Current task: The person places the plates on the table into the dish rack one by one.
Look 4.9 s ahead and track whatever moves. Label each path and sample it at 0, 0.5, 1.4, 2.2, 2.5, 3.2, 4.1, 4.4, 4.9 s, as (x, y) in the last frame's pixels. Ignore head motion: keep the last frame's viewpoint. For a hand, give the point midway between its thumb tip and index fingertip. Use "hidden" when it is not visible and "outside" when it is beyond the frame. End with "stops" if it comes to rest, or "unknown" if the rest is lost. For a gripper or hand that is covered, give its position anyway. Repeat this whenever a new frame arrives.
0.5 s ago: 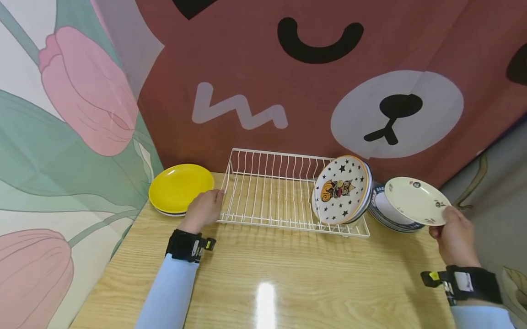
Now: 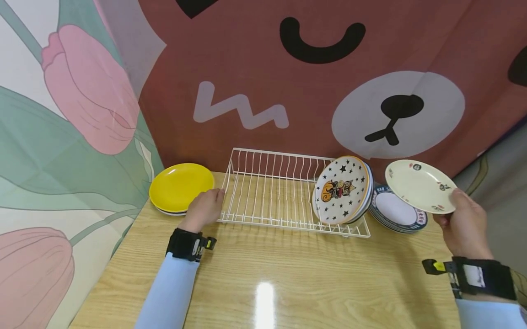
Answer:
small cream floral plate: (411, 189) (402, 174) (352, 170) (329, 185) (325, 192) (315, 201) stops

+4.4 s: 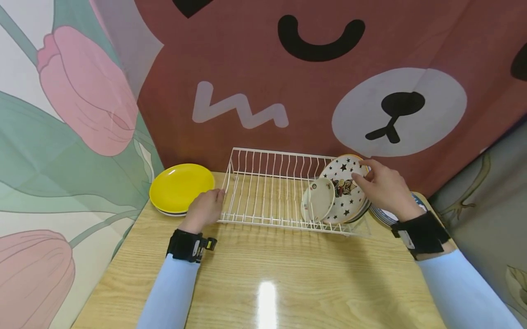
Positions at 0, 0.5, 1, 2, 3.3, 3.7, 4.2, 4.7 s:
white plate with blue lettered rim: (399, 207) (399, 207) (399, 207) (400, 205) (403, 212) (404, 210) (411, 205) (423, 191)
right hand: (359, 168) (392, 172) (400, 199) (426, 224) (436, 224) (437, 221) (443, 212) (459, 195)

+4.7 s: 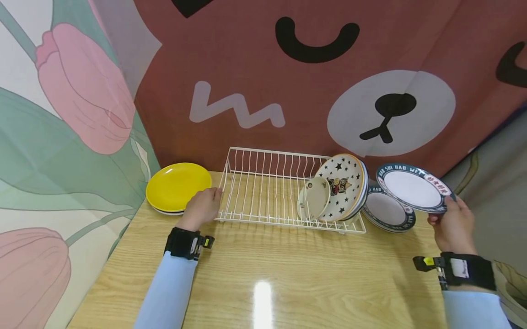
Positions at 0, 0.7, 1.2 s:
white plate with blue lettered rim: (415, 188) (401, 165) (366, 163)
right hand: (449, 193) (441, 161) (403, 149)

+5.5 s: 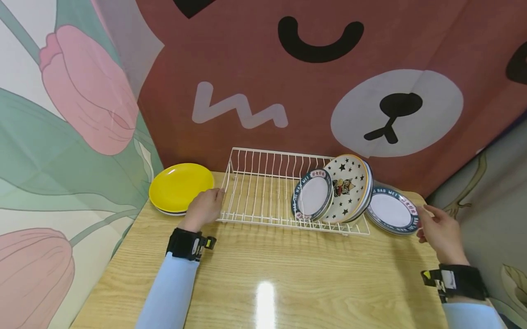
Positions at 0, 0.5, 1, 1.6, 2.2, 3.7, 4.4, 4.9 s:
white plate with blue lettered rim: (393, 208) (393, 208) (393, 209) (393, 209) (394, 211) (410, 208) (422, 186) (399, 169)
right hand: (426, 206) (429, 220) (420, 226) (417, 228) (420, 229) (437, 218) (454, 193) (434, 172)

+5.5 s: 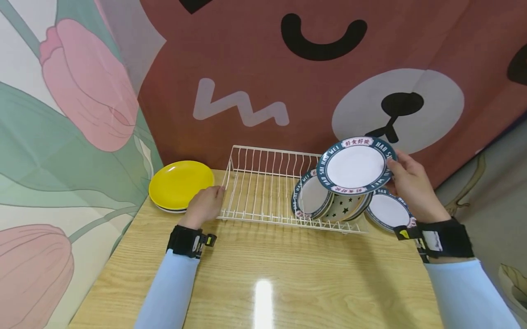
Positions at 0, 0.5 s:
white plate with blue lettered rim: (356, 165) (327, 179)
right hand: (391, 152) (349, 157)

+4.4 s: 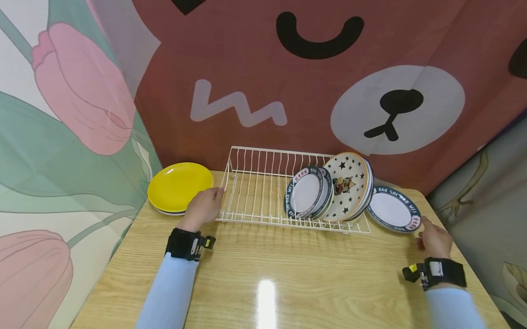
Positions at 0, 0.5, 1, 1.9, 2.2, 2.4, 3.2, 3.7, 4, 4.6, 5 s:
white plate with blue lettered rim: (393, 208) (393, 208) (395, 209) (398, 215) (400, 215) (403, 213) (415, 195) (423, 177) (413, 167) (371, 159) (338, 165)
right hand: (429, 222) (416, 228) (416, 230) (425, 230) (428, 229) (429, 226) (450, 202) (465, 178) (459, 162) (412, 146) (366, 148)

